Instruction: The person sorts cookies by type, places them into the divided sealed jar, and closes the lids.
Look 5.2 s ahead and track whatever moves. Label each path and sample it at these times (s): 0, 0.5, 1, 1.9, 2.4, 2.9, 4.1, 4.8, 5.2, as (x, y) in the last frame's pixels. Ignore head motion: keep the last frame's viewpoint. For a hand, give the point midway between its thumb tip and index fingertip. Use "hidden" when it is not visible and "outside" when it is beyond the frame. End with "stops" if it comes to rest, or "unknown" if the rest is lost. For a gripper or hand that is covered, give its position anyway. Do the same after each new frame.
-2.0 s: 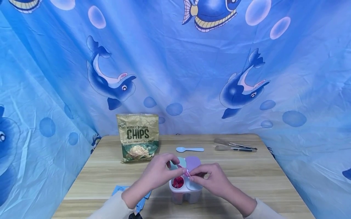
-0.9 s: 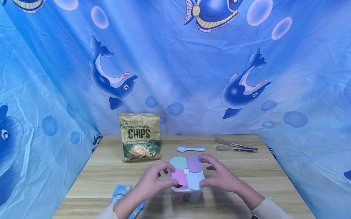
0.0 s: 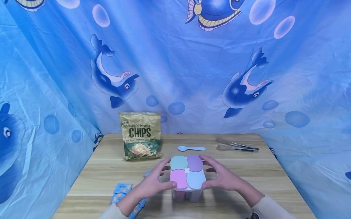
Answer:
divided jar with four pastel flip lids: (187, 178) (187, 177) (187, 177) (187, 178) (186, 175) (186, 170) stops
left hand: (170, 171) (171, 172) (171, 171) (169, 197) (168, 191) (165, 174) (160, 185) (168, 196) (167, 189)
right hand: (198, 171) (197, 171) (197, 171) (201, 159) (203, 161) (206, 166) (203, 159) (197, 155) (202, 158)

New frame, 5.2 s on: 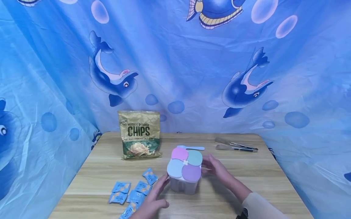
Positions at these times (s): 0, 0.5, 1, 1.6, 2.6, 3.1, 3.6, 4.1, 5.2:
left hand: (166, 189) (166, 170) (167, 168) (164, 169) (172, 176) (173, 176) (173, 167) (176, 162) (175, 162)
right hand: (202, 158) (207, 170) (206, 182) (205, 170) (199, 164) (199, 164) (196, 166) (197, 166) (187, 173)

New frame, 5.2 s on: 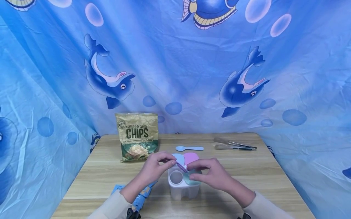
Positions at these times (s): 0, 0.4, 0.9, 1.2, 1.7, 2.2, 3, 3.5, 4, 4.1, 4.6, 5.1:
small blue cookie packet: (150, 179) (150, 179) (150, 179) (150, 179) (150, 179) (150, 179) (147, 176) (149, 166) (167, 169) (169, 170) (176, 177) (179, 178)
left hand: (173, 163) (173, 163) (154, 162) (144, 171) (144, 175) (145, 176) (142, 171) (142, 163) (159, 165) (162, 167) (171, 175) (176, 180)

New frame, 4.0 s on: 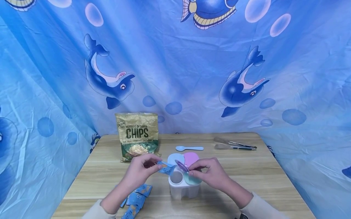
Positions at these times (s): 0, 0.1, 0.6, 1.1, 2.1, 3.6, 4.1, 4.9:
small blue cookie packet: (167, 168) (169, 170) (176, 177) (179, 178) hidden hidden hidden hidden
left hand: (159, 165) (162, 167) (172, 175) (176, 179) (174, 180) (113, 185) (112, 188) (115, 189)

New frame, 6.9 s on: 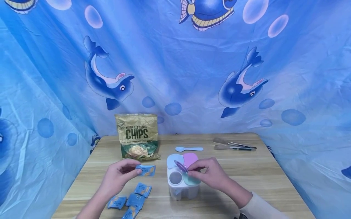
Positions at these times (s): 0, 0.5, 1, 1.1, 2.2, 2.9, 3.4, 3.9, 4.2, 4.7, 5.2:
small blue cookie packet: (145, 170) (167, 171) (174, 176) (175, 176) (177, 178) hidden hidden hidden hidden hidden hidden
left hand: (137, 169) (160, 169) (168, 175) (169, 175) (173, 178) (172, 180) (150, 177) (138, 183) (138, 187) (139, 189) (139, 190)

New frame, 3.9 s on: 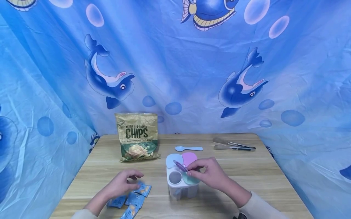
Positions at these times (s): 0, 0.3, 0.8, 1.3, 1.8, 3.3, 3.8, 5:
small blue cookie packet: (143, 189) (143, 189) (144, 189) (143, 188) (141, 184) (165, 172) (173, 175) hidden
left hand: (138, 182) (137, 187) (139, 189) (139, 189) (137, 185) (157, 170) (168, 175) (174, 180)

